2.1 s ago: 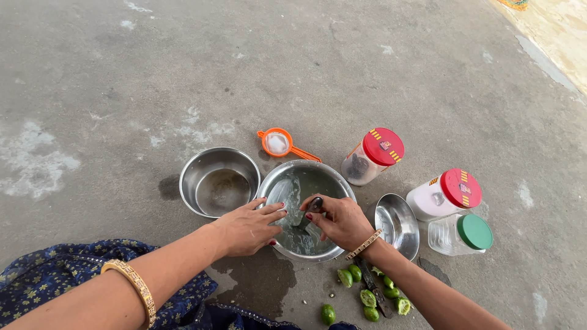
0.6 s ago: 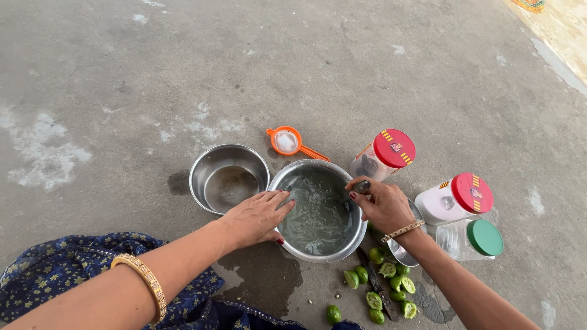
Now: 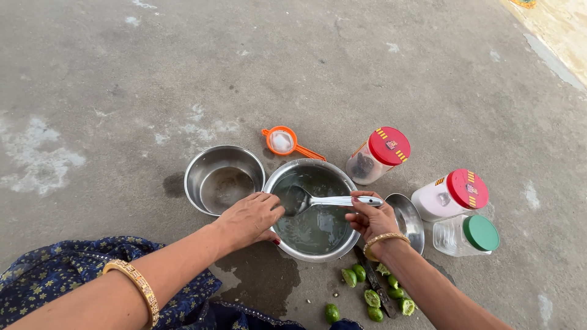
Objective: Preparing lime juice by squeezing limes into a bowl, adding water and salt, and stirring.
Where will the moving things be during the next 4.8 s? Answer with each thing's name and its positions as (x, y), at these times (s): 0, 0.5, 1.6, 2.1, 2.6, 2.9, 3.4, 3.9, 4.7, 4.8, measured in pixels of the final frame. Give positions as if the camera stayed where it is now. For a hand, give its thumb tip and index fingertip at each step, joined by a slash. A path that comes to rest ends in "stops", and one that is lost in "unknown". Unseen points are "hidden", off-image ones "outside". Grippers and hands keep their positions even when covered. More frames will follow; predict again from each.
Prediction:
steel slotted spoon: (328, 201) (366, 186) (331, 205) (326, 229) (353, 202) (338, 227) (342, 226) (336, 216) (326, 193) (324, 190)
left hand: (276, 244)/(276, 216) (276, 242)/(276, 230) (278, 242)/(275, 232) (278, 243)/(274, 233) (279, 242)/(276, 232) (276, 243)/(277, 228) (275, 244)/(274, 219) (275, 246)/(275, 222) stops
right hand: (355, 200)/(353, 196) (385, 187)/(382, 180) (355, 208)/(347, 202) (340, 238)/(331, 229) (368, 192)/(363, 188) (363, 219)/(356, 217) (381, 225)/(374, 219) (355, 214)/(349, 204) (338, 197)/(330, 188) (340, 194)/(330, 183)

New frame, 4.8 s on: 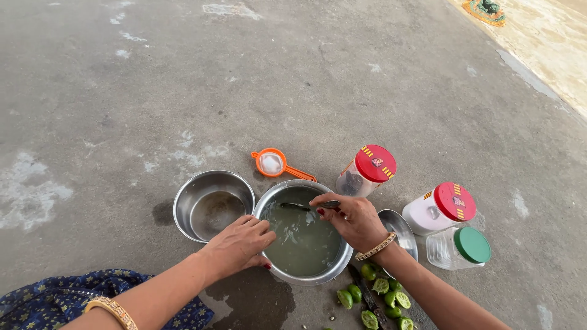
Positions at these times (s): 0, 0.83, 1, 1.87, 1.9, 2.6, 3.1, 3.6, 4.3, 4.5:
steel slotted spoon: (310, 208) (311, 232) (292, 219) (288, 242) (287, 239) (319, 245) (302, 200) (338, 206) (322, 218) (316, 230)
left hand: (267, 267)/(267, 243) (267, 268)/(270, 241) (267, 268)/(269, 242) (267, 268)/(275, 236) (267, 268)/(278, 234) (268, 267)/(268, 241) (266, 268)/(267, 239) (268, 267)/(265, 243) (269, 267)/(274, 235) (268, 265)/(275, 230)
right hand: (326, 211)/(315, 201) (325, 226)/(320, 223) (306, 221)/(299, 214) (291, 247)/(284, 239) (288, 244)/(280, 236) (324, 244)/(319, 239) (318, 205)/(311, 198) (350, 197)/(345, 196) (338, 212)/(333, 208) (331, 230)/(326, 225)

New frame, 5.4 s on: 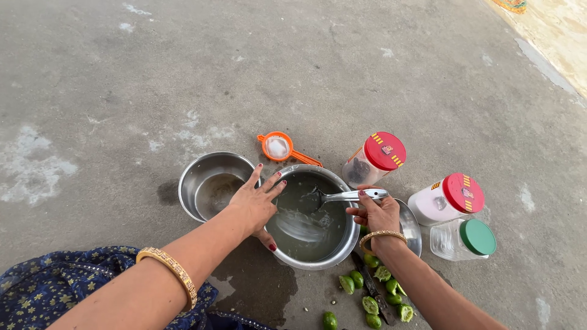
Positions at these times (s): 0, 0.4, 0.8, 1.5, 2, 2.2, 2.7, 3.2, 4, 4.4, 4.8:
steel slotted spoon: (341, 196) (339, 198) (315, 210) (297, 242) (336, 198) (341, 219) (289, 199) (346, 213) (337, 190) (338, 227) (305, 216)
right hand: (362, 192)/(359, 190) (360, 194)/(358, 192) (327, 215)/(323, 206) (298, 251)/(290, 240) (343, 203)/(340, 193) (351, 211)/(350, 208) (295, 203)/(290, 193) (352, 201)/(351, 202) (346, 202)/(342, 194) (342, 220)/(343, 220) (325, 202)/(326, 202)

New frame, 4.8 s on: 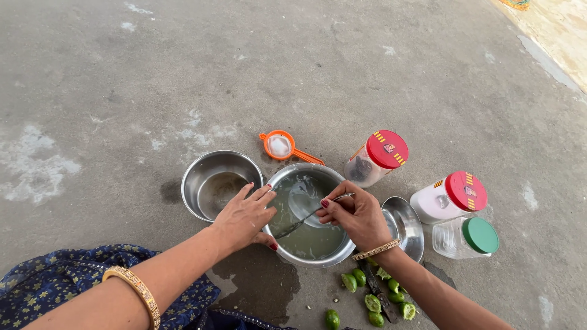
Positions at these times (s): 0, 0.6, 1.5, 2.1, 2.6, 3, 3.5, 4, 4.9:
steel slotted spoon: (307, 216) (351, 197) (339, 200) (322, 226) (313, 230) (333, 210) (344, 213) (350, 206) (374, 174)
left hand: (274, 251)/(270, 213) (273, 251)/(267, 213) (275, 247)/(272, 204) (275, 248)/(274, 201) (274, 248)/(271, 208) (274, 249)/(272, 208) (273, 251)/(274, 197) (275, 249)/(275, 198) (259, 137)/(320, 141)
right hand: (327, 203)/(328, 202) (362, 205)/(363, 194) (359, 199)/(353, 193) (340, 236)/(329, 224) (335, 235)/(326, 225) (359, 213)/(353, 207) (384, 224)/(376, 216) (396, 218)/(387, 208) (442, 189)/(430, 170)

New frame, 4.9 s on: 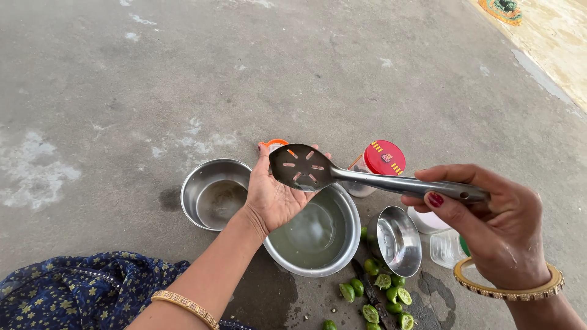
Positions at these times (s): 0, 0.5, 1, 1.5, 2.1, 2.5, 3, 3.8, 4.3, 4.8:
steel slotted spoon: (371, 180) (395, 172) (326, 235) (336, 234) (363, 199) (375, 184) (349, 204) (347, 202) (345, 201) (360, 222)
left hand: (259, 143)/(319, 148) (244, 146)/(299, 144) (223, 156)/(289, 149) (215, 154)/(279, 145) (243, 163)/(308, 155) (246, 157)/(301, 149) (203, 173)/(249, 141) (165, 159)/(244, 75) unknown
right hand: (437, 195)/(425, 176) (460, 188)/(450, 174) (365, 238)/(357, 233) (379, 246)/(372, 239) (422, 204)/(410, 197) (443, 202)/(431, 189) (399, 217)/(390, 212) unknown

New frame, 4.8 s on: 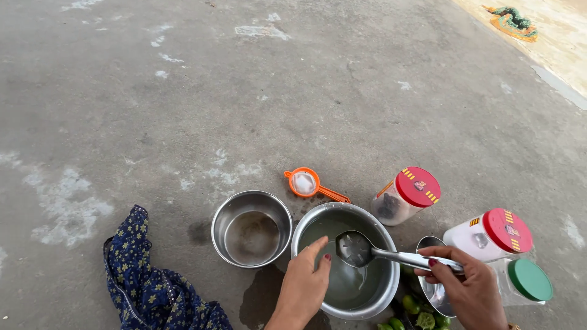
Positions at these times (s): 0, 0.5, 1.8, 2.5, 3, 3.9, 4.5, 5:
steel slotted spoon: (394, 256) (367, 270) (373, 267) (387, 258) (362, 261) (382, 258) (387, 276) (387, 276)
left hand: (321, 250)/(324, 236) (320, 287)/(318, 248) (341, 320)/(316, 243) (340, 319)/(317, 241) (337, 316)/(315, 241) (340, 313)/(315, 243) (338, 312)/(316, 253) (334, 252)/(332, 229)
right hand: (433, 261)/(421, 255) (379, 285)/(366, 267) (384, 258)/(371, 256) (399, 260)/(386, 251) (375, 263)/(366, 258) (404, 260)/(392, 257) (395, 254)/(396, 239) (384, 191)/(415, 161)

